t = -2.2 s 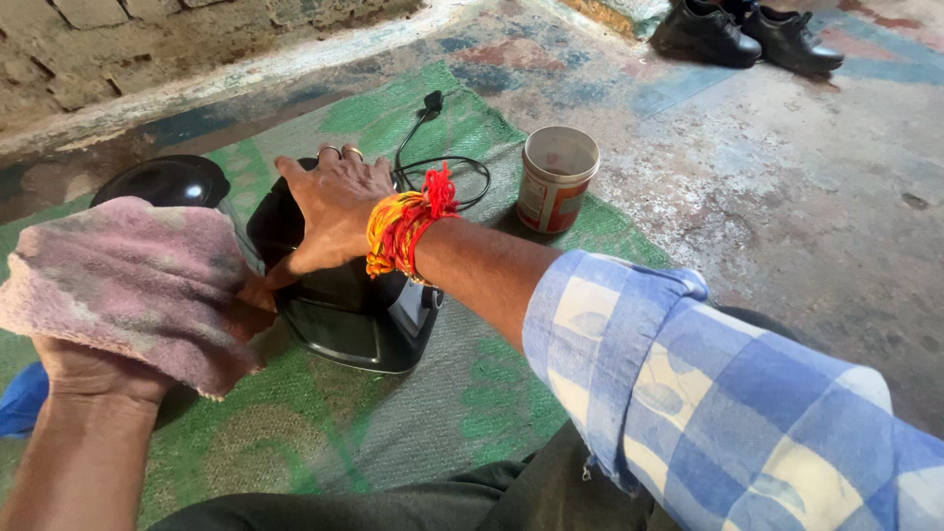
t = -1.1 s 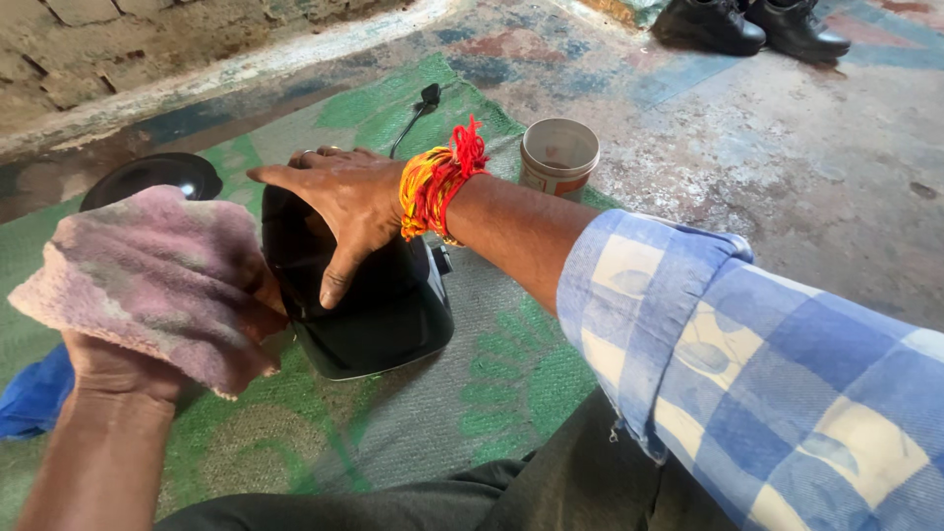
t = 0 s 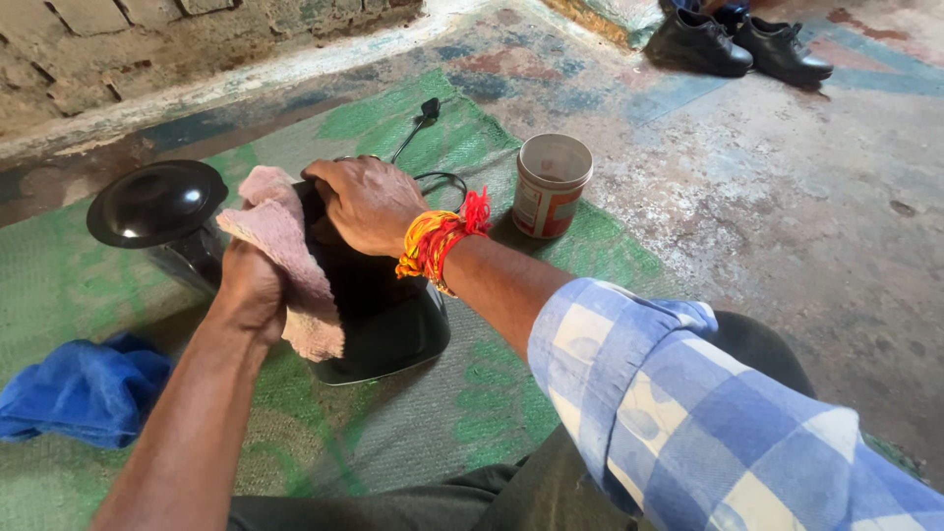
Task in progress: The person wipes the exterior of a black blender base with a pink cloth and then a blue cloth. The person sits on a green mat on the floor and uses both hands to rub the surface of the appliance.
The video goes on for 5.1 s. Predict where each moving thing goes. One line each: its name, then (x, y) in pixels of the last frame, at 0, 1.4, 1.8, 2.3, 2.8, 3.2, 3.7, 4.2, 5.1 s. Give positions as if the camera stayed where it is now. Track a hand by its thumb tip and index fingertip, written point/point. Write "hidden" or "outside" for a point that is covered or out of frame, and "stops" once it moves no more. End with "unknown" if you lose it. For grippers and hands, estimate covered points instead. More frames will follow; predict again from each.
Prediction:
black blender base: (369, 286) (364, 288) (361, 285) (360, 288) (361, 284) (358, 285) (356, 283) stops
pink cloth: (289, 263) (315, 282) (290, 257) (319, 285) (306, 265) (287, 264) (303, 321) (278, 295) (292, 352)
left hand: (282, 199)/(292, 191) (285, 235)/(272, 193) (289, 172)/(317, 177) (278, 252)/(264, 228) (284, 197)/(306, 190) (267, 166)/(313, 171) (272, 251)/(281, 227) (271, 218)/(299, 203) (268, 270)/(302, 257)
right hand: (329, 191)/(313, 173) (314, 189)/(318, 189) (314, 190)/(320, 184) (309, 187)/(315, 193) (311, 191)/(321, 189) (307, 189)/(328, 188) (305, 209)/(305, 191) (294, 188)/(316, 181) (265, 206)/(302, 177)

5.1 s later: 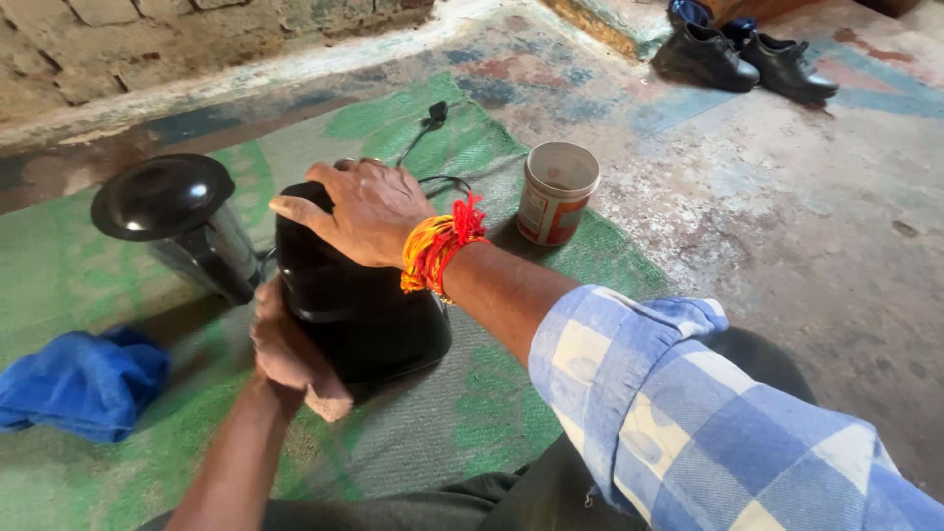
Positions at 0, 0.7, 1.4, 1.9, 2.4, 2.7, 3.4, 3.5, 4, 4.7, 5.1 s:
pink cloth: (298, 354) (307, 370) (293, 352) (322, 363) (300, 368) (291, 356) (313, 374) (312, 379) (316, 322) (299, 354) (296, 345)
left hand: (277, 271)/(311, 259) (287, 268)/(302, 262) (292, 243)/(326, 248) (282, 303)/(308, 291) (285, 312)/(274, 302) (274, 283)/(268, 234) (340, 314)/(287, 310) (298, 315)/(291, 295) (251, 251)/(286, 218) (317, 228)/(342, 244) (275, 237)/(309, 240)

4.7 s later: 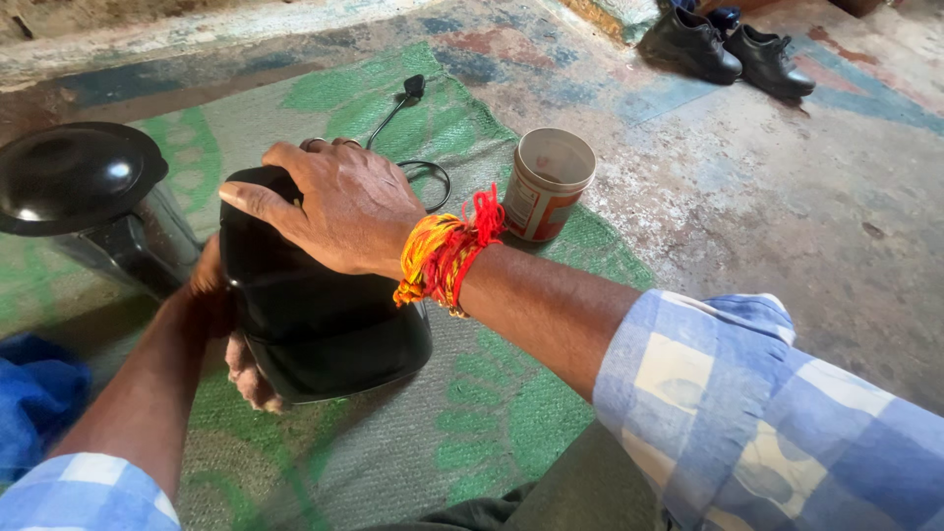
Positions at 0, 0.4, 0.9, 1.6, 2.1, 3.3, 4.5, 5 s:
pink cloth: (246, 361) (242, 351) (225, 256) (235, 337) (238, 338) (256, 264) (294, 303) (248, 321)
left hand: (268, 213)/(299, 231) (215, 222)/(259, 225) (168, 183)/(227, 176) (249, 202)/(287, 214) (239, 216)/(284, 222) (182, 203)/(207, 149) (239, 249)/(196, 222) (222, 183)/(233, 141)
right hand: (231, 201)/(276, 167) (232, 195)/(274, 166) (238, 191)/(289, 164) (239, 188)/(272, 163) (232, 177)/(280, 158) (232, 167)/(280, 152) (228, 168)/(276, 159) (235, 177)/(274, 151)

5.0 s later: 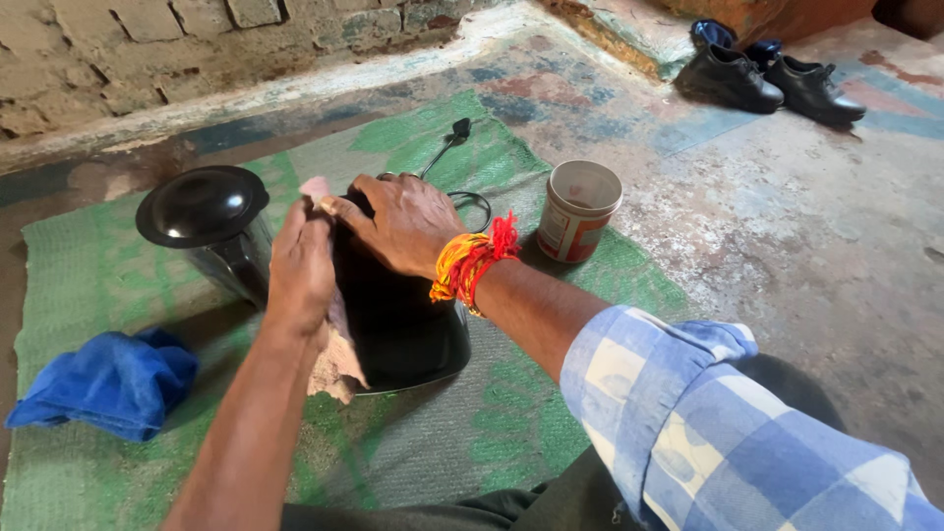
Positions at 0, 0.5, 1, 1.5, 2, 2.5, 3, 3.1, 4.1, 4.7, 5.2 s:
pink cloth: (333, 322) (355, 321) (348, 319) (345, 315) (344, 312) (355, 316) (342, 316) (350, 323) (330, 337) (368, 335) (364, 336)
left hand: (322, 216)/(329, 184) (326, 224)/(319, 200) (323, 230)/(308, 210) (332, 194)/(346, 192) (320, 207)/(343, 209) (332, 214)/(319, 189) (316, 211)/(340, 215) (312, 222)/(321, 221) (307, 208)/(328, 213) (338, 230)/(327, 196) (327, 225)/(329, 237)
right hand: (333, 211)/(359, 191) (338, 202)/(366, 194) (344, 203)/(368, 194) (342, 202)/(371, 199) (343, 201)/(369, 194) (358, 214)/(341, 189) (351, 214)/(359, 193) (350, 202)/(373, 199) (345, 199)/(368, 196) (344, 199)/(370, 193) (367, 218)/(334, 194)

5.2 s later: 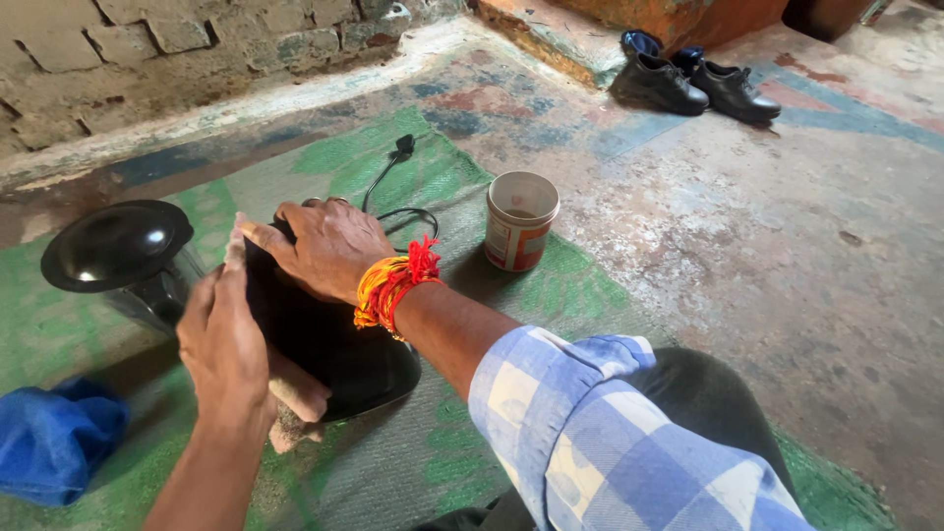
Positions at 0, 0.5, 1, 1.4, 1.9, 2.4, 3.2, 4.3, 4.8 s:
pink cloth: (286, 376) (253, 364) (255, 363) (256, 348) (273, 348) (240, 327) (267, 337) (280, 352) (238, 346)
left hand: (233, 265)/(243, 275) (219, 284)/(234, 263) (213, 227)/(260, 246) (211, 271)/(229, 236) (239, 263)/(230, 231) (263, 216)/(280, 226) (245, 241)/(252, 220) (247, 258)/(234, 221) (231, 225)/(264, 239)
right hand: (283, 252)/(245, 230) (251, 238)/(282, 229) (250, 230)/(284, 228) (246, 234)/(279, 227) (261, 246)/(259, 227) (271, 235)/(262, 215) (284, 245)/(260, 216) (286, 248)/(265, 218) (283, 253)/(247, 217)

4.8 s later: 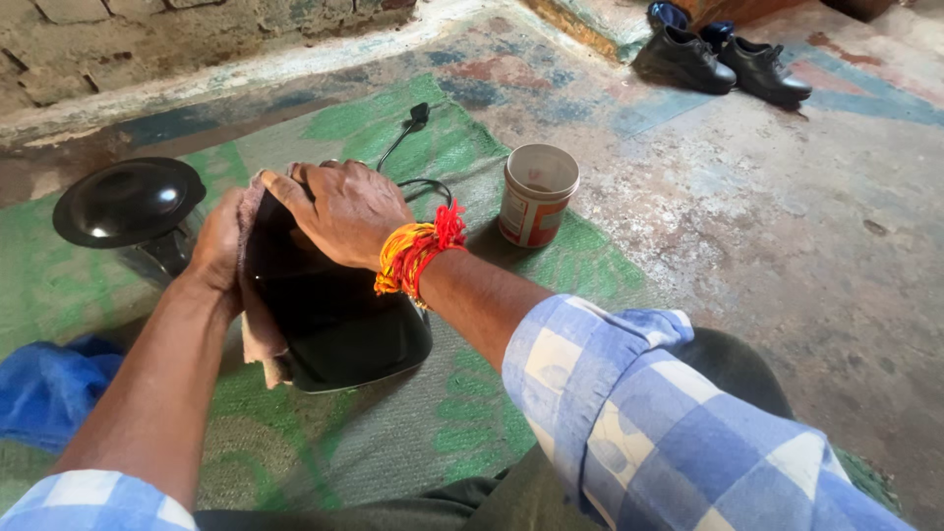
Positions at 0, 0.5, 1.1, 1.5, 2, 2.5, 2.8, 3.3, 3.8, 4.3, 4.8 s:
pink cloth: (258, 302) (282, 343) (272, 335) (260, 353) (271, 369) (299, 358) (266, 356) (263, 357) (297, 368) (308, 367) (261, 362)
left hand: (251, 181)/(284, 197) (240, 253)/(274, 251) (238, 213)/(285, 209) (255, 215)/(292, 223) (235, 268)/(277, 262) (232, 300)/(263, 286) (236, 254)/(275, 248) (274, 239)/(299, 237) (243, 289)/(278, 279) (250, 315)/(291, 302) (228, 252)/(270, 248)
right hand: (304, 210)/(269, 171) (302, 208)/(269, 175) (294, 202)/(263, 172) (286, 204)/(254, 174) (278, 196)/(262, 178) (292, 206)/(265, 176) (289, 201)/(252, 173) (291, 204)/(252, 172) (279, 200)/(263, 182) stops

